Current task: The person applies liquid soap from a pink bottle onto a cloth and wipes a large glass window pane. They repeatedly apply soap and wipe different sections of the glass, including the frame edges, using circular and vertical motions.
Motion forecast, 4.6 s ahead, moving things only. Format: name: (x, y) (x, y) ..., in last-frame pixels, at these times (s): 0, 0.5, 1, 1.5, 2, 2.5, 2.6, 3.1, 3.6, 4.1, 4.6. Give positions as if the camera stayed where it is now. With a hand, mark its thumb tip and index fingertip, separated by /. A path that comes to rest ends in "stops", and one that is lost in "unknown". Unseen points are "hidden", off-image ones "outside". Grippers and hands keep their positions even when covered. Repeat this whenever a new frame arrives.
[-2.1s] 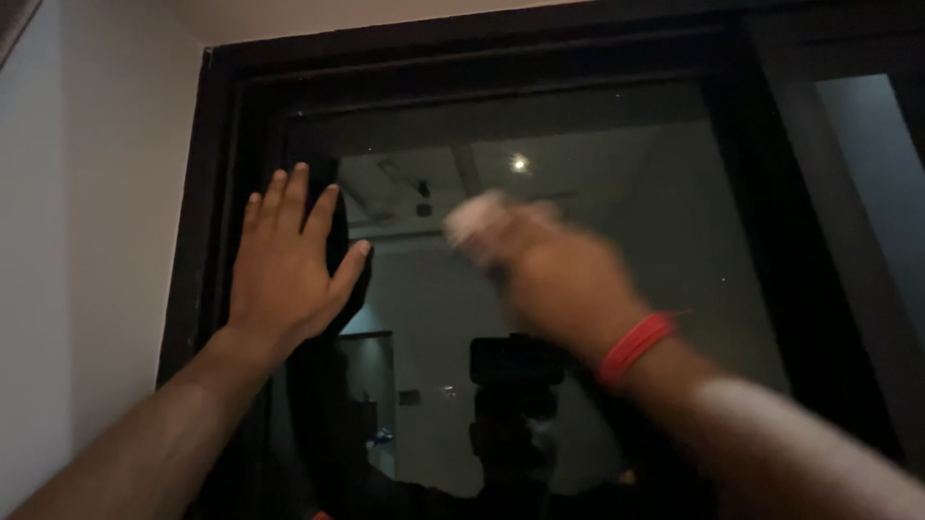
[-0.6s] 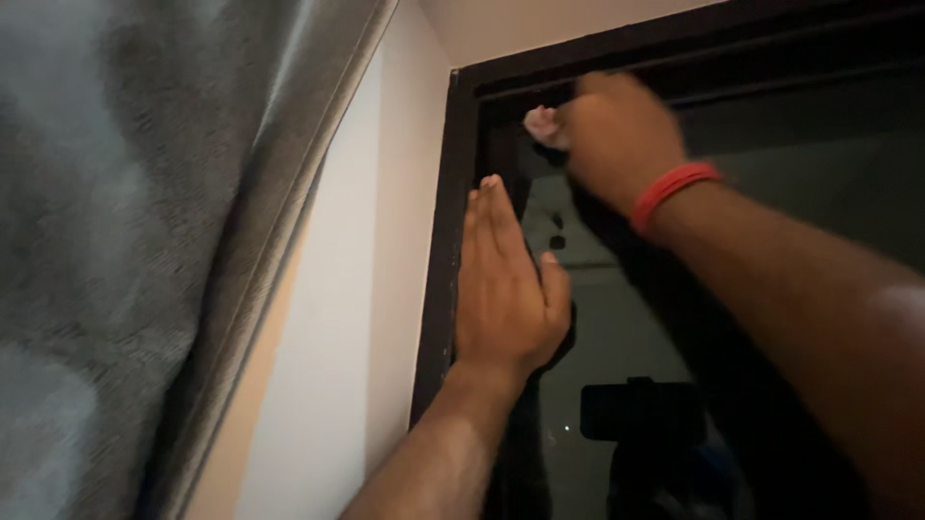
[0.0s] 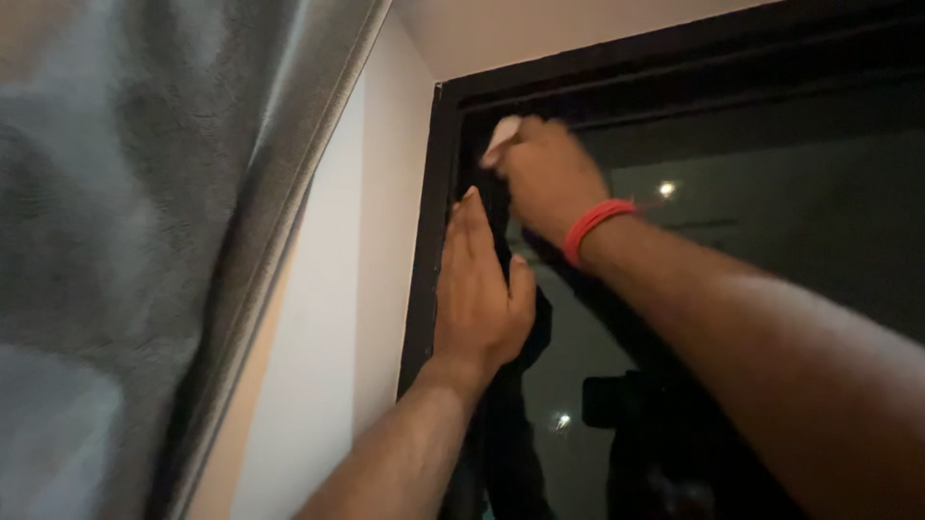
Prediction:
crumpled white and pink cloth: (502, 140) (483, 213) (552, 199) (580, 189) (514, 317) (505, 419) (526, 347) (588, 327) (583, 334) (490, 403) (518, 392)
left hand: (514, 260)/(465, 192) (508, 332)/(479, 251) (512, 337)/(480, 257) (505, 330)/(487, 255) (474, 363)/(484, 303) (475, 384)/(472, 336) (466, 401)/(467, 354) (460, 467)/(479, 403) (437, 502)/(452, 424) outside/(395, 432) outside/(400, 438)
right hand: (518, 184)/(492, 162) (522, 229)/(484, 219) (597, 214)/(568, 207) (587, 242)/(560, 227) (535, 353)/(522, 357) (535, 418)/(521, 413) (551, 381)/(532, 383) (606, 362)/(580, 364) (579, 380)/(566, 382) (504, 444)/(502, 440) (529, 417)/(523, 426)

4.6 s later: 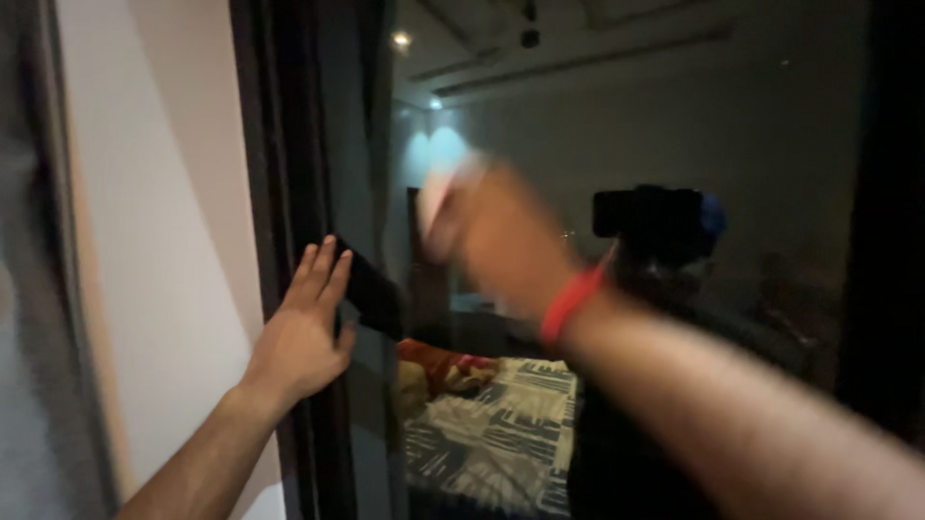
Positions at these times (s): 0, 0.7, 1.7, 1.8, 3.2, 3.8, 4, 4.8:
crumpled white and pink cloth: (441, 207) (529, 280) (594, 197) (634, 147) (686, 346) (654, 379) (644, 390) (367, 219)
left hand: (348, 324)/(345, 252) (508, 330)/(496, 221) (537, 307)/(533, 218) (550, 301)/(535, 212) (647, 402)/(665, 339) (685, 304)/(691, 295) (598, 400)/(602, 381) (352, 256)/(366, 228)
right hand: (449, 230)/(445, 239) (559, 276)/(543, 276) (615, 213)/(606, 215) (651, 134)/(646, 154) (696, 363)/(687, 359) (700, 352)/(687, 331) (633, 416)/(616, 408) (394, 261)/(368, 239)

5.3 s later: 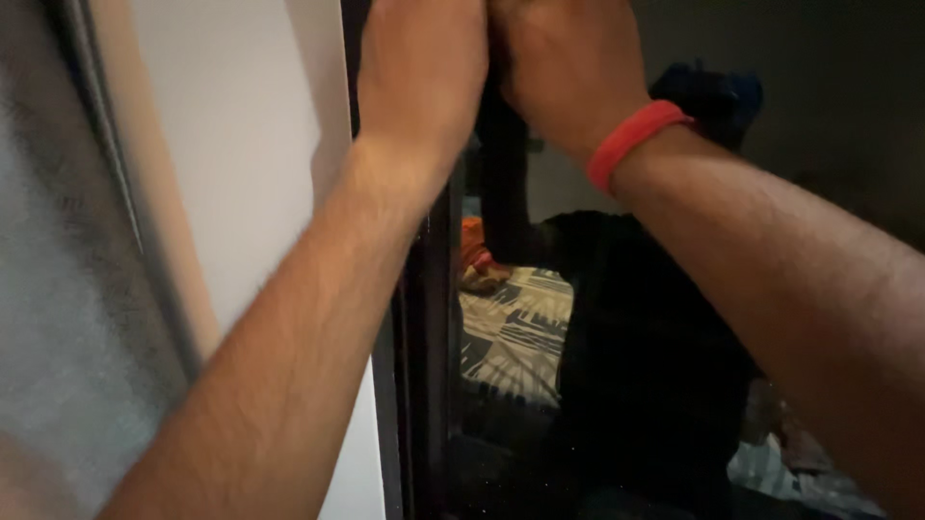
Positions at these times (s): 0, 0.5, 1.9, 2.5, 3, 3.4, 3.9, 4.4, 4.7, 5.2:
crumpled white and pink cloth: (473, 194) (419, 289) outside outside outside outside outside outside outside outside
left hand: (455, 10)/(464, 30) (406, 322)/(412, 306) outside outside outside outside outside outside outside outside
right hand: (519, 47)/(497, 33) (440, 332)/(422, 315) outside outside outside outside outside outside outside outside

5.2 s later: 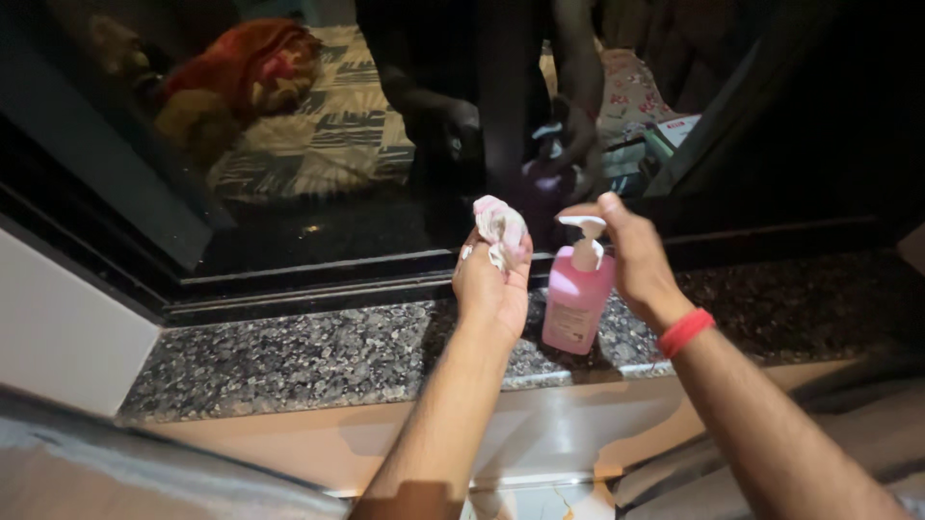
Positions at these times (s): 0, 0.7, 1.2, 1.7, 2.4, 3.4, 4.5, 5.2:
crumpled white and pink cloth: (499, 230) (349, 147) (152, 147) outside outside outside hidden (93, 94)
left hand: (492, 230)/(492, 214) (277, 157)/(287, 118) (68, 72)/(127, 120) outside outside outside outside (94, 64)/outside
right hand: (600, 197)/(566, 222) (328, 141)/(325, 152) (104, 167)/(109, 80) outside outside outside outside (112, 105)/(73, 81)

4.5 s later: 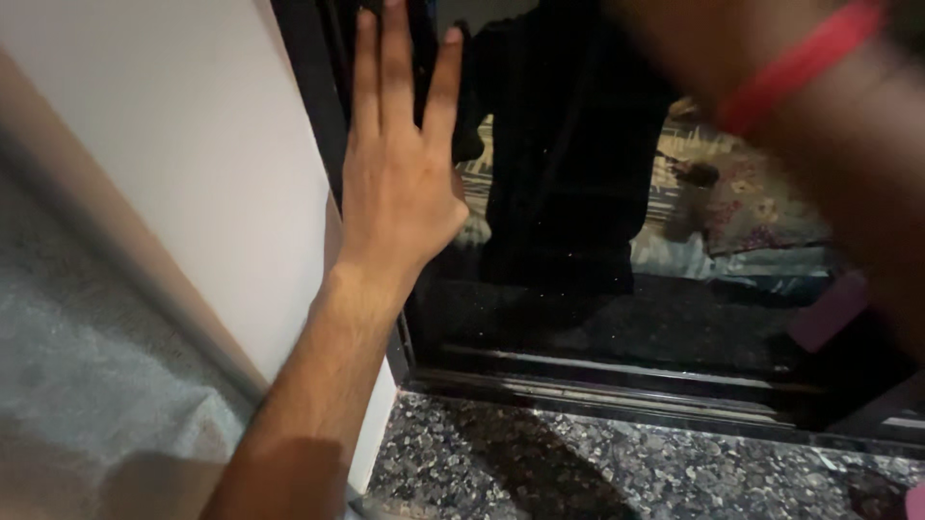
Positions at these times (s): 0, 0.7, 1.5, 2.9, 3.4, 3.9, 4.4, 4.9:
crumpled white and pink cloth: hidden (570, 235) hidden outside outside outside (878, 179) (918, 205)
left hand: (432, 144)/(458, 45) (536, 188)/(530, 30) (658, 44)/outside (740, 153)/(819, 44) (712, 188)/(772, 78) (720, 197)/(789, 89) (751, 191)/(839, 73) (788, 174)/(890, 53)
right hand: (615, 32)/(632, 34) (583, 249)/(557, 220) outside outside outside outside (910, 193)/(905, 165) outside

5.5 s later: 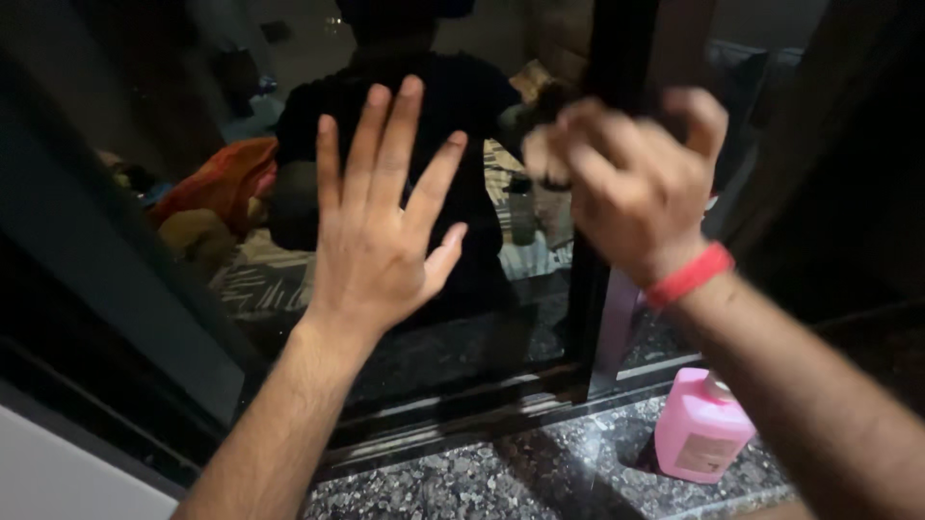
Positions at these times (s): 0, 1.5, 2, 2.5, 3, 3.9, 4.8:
crumpled white and pink cloth: (549, 152) (553, 197) (545, 174) (489, 102) (339, 248) (114, 468) (164, 480)
left hand: (465, 232)/(463, 139) (497, 224)/(522, 158) (491, 229)/(513, 151) (381, 245)/(371, 170) (232, 409)/(151, 351) (118, 488)/(84, 445) (173, 487)/(168, 474)
right hand: (568, 147)/(562, 160) (567, 205)/(572, 178) (561, 198)/(558, 175) (518, 147)/(496, 128) (276, 211)/(240, 210) (133, 471)/(106, 473) (194, 492)/(164, 494)

